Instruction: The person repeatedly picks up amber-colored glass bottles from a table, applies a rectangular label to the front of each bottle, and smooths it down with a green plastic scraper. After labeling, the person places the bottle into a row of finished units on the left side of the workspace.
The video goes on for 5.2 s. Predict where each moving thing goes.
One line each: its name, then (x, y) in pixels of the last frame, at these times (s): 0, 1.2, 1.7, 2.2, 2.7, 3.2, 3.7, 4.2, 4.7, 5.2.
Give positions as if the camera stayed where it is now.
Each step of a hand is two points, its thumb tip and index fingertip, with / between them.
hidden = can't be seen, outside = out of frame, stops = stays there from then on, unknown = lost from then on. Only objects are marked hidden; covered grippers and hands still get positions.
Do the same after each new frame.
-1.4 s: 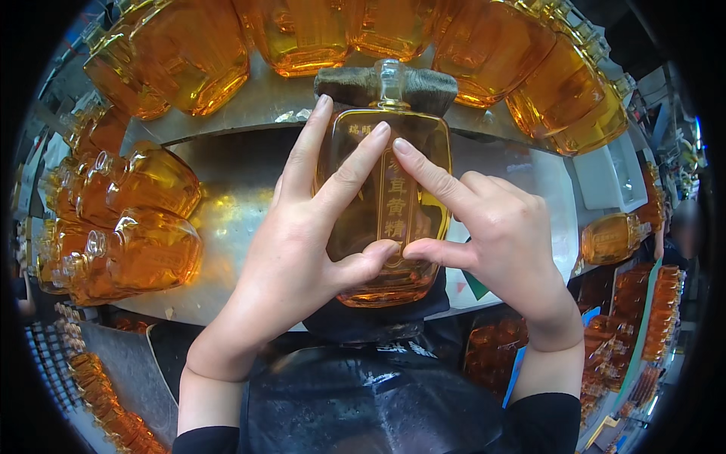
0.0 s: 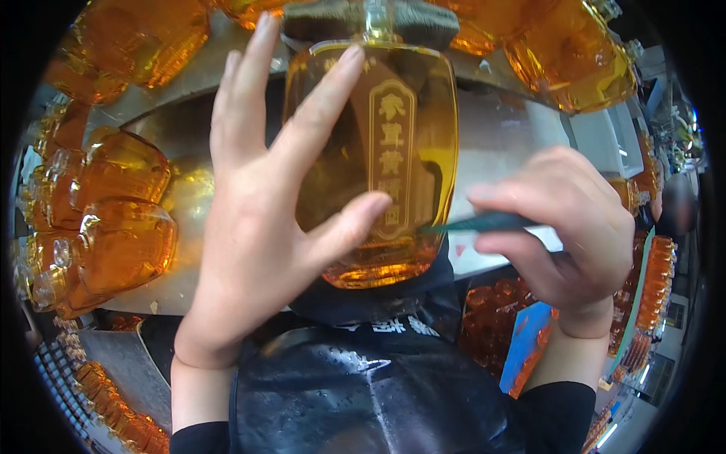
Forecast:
amber glass bottle: (372, 165) (395, 160) (258, 118) (154, 191) (174, 170) stops
amber glass bottle: hidden hidden hidden hidden (155, 428) (134, 410) (127, 328) (355, 161) (327, 164) (296, 171)
green plastic scraper: (476, 224) (407, 198) (546, 203) (530, 172) (480, 119) (506, 145) (495, 260) (537, 244) (578, 201) (625, 156)
pink label with gold lettering: (391, 159) (411, 132) (321, 145) (244, 163) (191, 180) stops
thin white cover sheet: (505, 148) (505, 148) (505, 148) (505, 148) (505, 148) (505, 148) (511, 195) (521, 163) (584, 150) hidden
left hand: (371, 197)/(345, 59) (393, 16)/outside (58, 161)/(58, 160) (61, 302)/(44, 302) (132, 427)/(140, 444) (117, 406)/(121, 408) (38, 320)/(50, 250) (278, 97)/(227, 38) (205, 132)/(194, 83) (177, 166)/(182, 120)
right hand: (457, 240)/(460, 205) (428, 246)/(410, 260) (556, 207)/(567, 187) (536, 169)/(548, 146) (474, 107)/(482, 85) (551, 144)/(542, 106) (458, 231)/(458, 227) (544, 209)/(550, 207) (585, 169)/(590, 156) (616, 120)/(611, 118)

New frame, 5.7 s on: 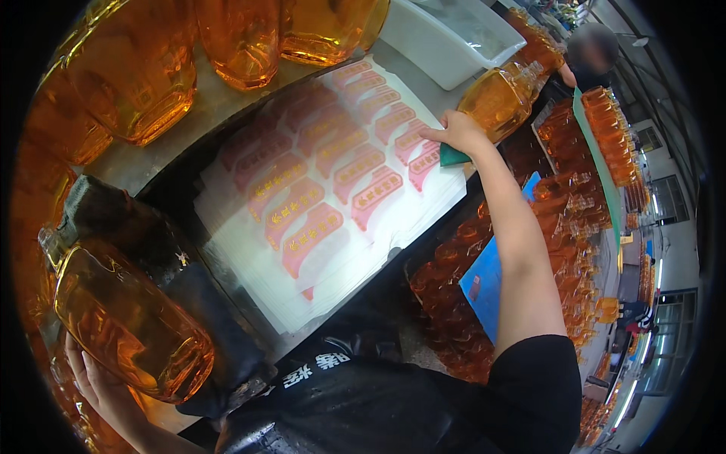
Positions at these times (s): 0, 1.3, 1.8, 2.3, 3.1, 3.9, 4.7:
amber glass bottle: (134, 321) (109, 343) (109, 343) (109, 343) (106, 340) (120, 326) (117, 327)
green plastic scraper: (454, 154) (295, 450) (329, 433) (278, 434) (171, 332) (204, 348) (199, 355)
pink label with gold lettering: (424, 165) (165, 412) (190, 396) (218, 434) (129, 307) (138, 308) (132, 311)
left hand: (80, 348)/(72, 316) (188, 453)/(192, 374) (169, 409)/(176, 392) (182, 436)/(150, 411) (176, 370)/(82, 316) (156, 337)/(78, 272) (161, 343)/(80, 279)
right hand: (421, 136)/(445, 127) (194, 380)/(190, 349) (239, 370)/(229, 345) (231, 409)/(210, 406) (134, 292)/(89, 259) (178, 333)/(93, 270) (176, 345)/(96, 269)

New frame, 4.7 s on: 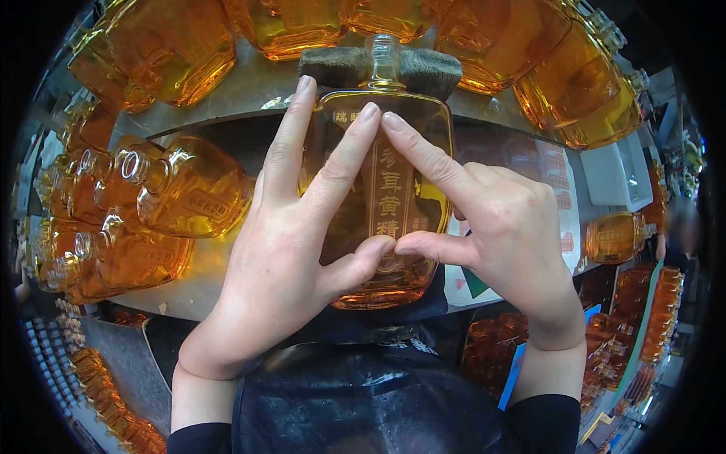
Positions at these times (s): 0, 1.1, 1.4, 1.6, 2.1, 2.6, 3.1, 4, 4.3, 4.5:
amber glass bottle: (380, 195) (378, 196) (371, 197) (376, 196) (407, 198) (420, 256) (78, 362) (94, 352) stops
green plastic scraper: (475, 278) (379, 203) (420, 185) (414, 305) (391, 230) (574, 242) (535, 151) (481, 157) (583, 199) (604, 225)
pink label with gold lettering: (389, 193) (390, 190) (384, 203) (391, 204) (404, 188) hidden hidden hidden hidden hidden
left hand: (376, 241)/(372, 114) (363, 245)/(295, 102) (314, 225)/(286, 97) (298, 221)/(278, 112) (334, 101)/(340, 46) (412, 290)/(356, 241) (57, 357)/(59, 362) (77, 338)/(71, 336) unknown
right hand: (402, 255)/(396, 126) (410, 215)/(386, 204) (461, 232)/(443, 223) (435, 271)/(416, 259) (443, 173)/(423, 154) (585, 247)/(592, 221) (538, 147)/(540, 124) (577, 181)/(587, 143) (600, 190)/(605, 167) (621, 219)/(616, 203)

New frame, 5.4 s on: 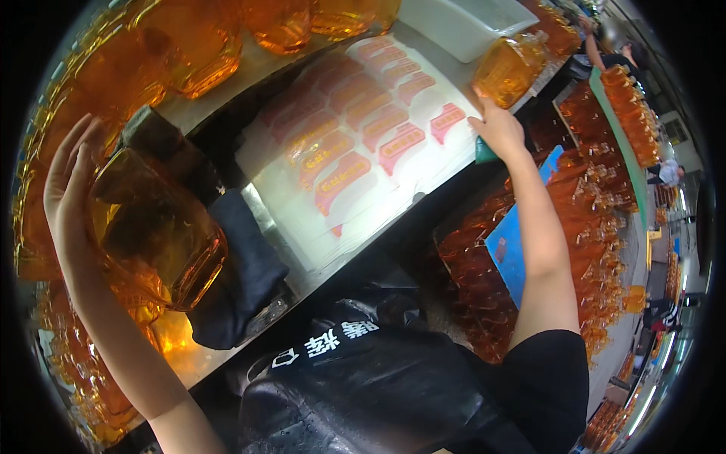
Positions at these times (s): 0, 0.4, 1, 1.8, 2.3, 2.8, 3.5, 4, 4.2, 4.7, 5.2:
green plastic scraper: (485, 150) (418, 187) (386, 226) (472, 160) (491, 188) (550, 187) (626, 189) (470, 259) (449, 268) (413, 283) (468, 185)
stack of white sheets with pink labels: (352, 136) (350, 139) (347, 126) (351, 134) (371, 137) (384, 149) (497, 164) (420, 146) (370, 151) (361, 156) (354, 157)
left hand: (82, 149)/(81, 124) (101, 215)/(93, 184) (138, 311)/(106, 257) (405, 232)/(399, 229) (411, 165)/(421, 158) (422, 210)/(416, 195) (418, 239)/(422, 231) (345, 74)/(339, 68) (332, 90)/(331, 84) (317, 81)/(313, 75) (330, 86)/(327, 73)
right hand: (469, 118)/(479, 96) (358, 212)/(360, 210) (363, 191)/(357, 191) (465, 128)/(458, 128) (490, 142)/(479, 132) (496, 117)/(468, 129) (596, 124)/(578, 102) (483, 196)/(503, 176) (387, 276)/(394, 227) (389, 233)/(377, 215) (467, 145)/(450, 125)

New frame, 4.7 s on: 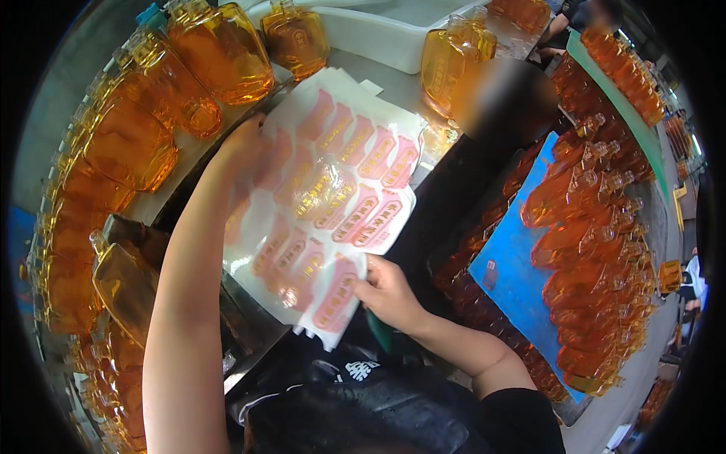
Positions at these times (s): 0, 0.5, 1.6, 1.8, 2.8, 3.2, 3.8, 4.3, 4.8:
amber glass bottle: (125, 289) (125, 289) (177, 281) (168, 293) (174, 292) (175, 291) (178, 288) (174, 292) (169, 297)
green plastic scraper: (379, 329) (440, 214) (175, 335) (140, 303) (179, 318) (176, 319) (176, 319) (168, 315) (115, 275)
pink label with gold lettering: (400, 162) (390, 170) (157, 271) (137, 318) (146, 301) (146, 301) (149, 298) (143, 301) (139, 303)
stack of white sheets with pink labels: (323, 204) (313, 208) (166, 295) stops
left hand: (273, 138)/(272, 131) (284, 140)/(282, 127) (204, 350)/(134, 311) (198, 357)/(130, 317) (165, 320)/(120, 276) (166, 322)/(119, 277) (167, 321)/(118, 273) (164, 324)/(111, 276) (176, 323)/(103, 286)
right hand: (348, 282)/(337, 265) (431, 169)/(409, 152) (132, 246)/(137, 232) (117, 294)/(123, 286) (174, 317)/(126, 274) (173, 320)/(129, 273) (176, 319)/(132, 269) (157, 303)/(126, 250) (117, 266)/(96, 257)

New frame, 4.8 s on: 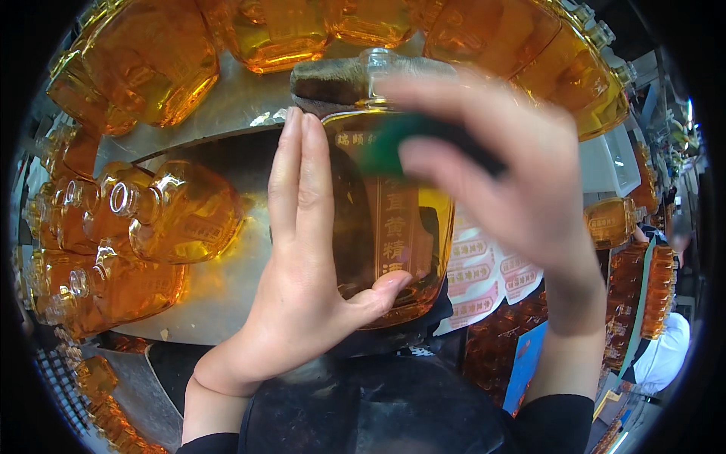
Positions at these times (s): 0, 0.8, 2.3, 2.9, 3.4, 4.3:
amber glass bottle: (380, 216) (382, 230) (385, 221) (378, 224) (379, 220) outside
green plastic scraper: (414, 145) (456, 362) (524, 173) (461, 269) (344, 101) hidden
pink label with gold lettering: (394, 216) (400, 225) (394, 215) (397, 219) (398, 230) hidden
left hand: (409, 274)/(318, 114) (313, 224)/(298, 113) (399, 256)/(311, 101) (359, 254)/(290, 111) (261, 202)/(264, 115) unknown
right hand: (422, 136)/(405, 76) (470, 335)/(466, 333) (517, 174)/(499, 104) (468, 294)/(461, 302) (398, 140)/(367, 123) (575, 159)/(567, 135)

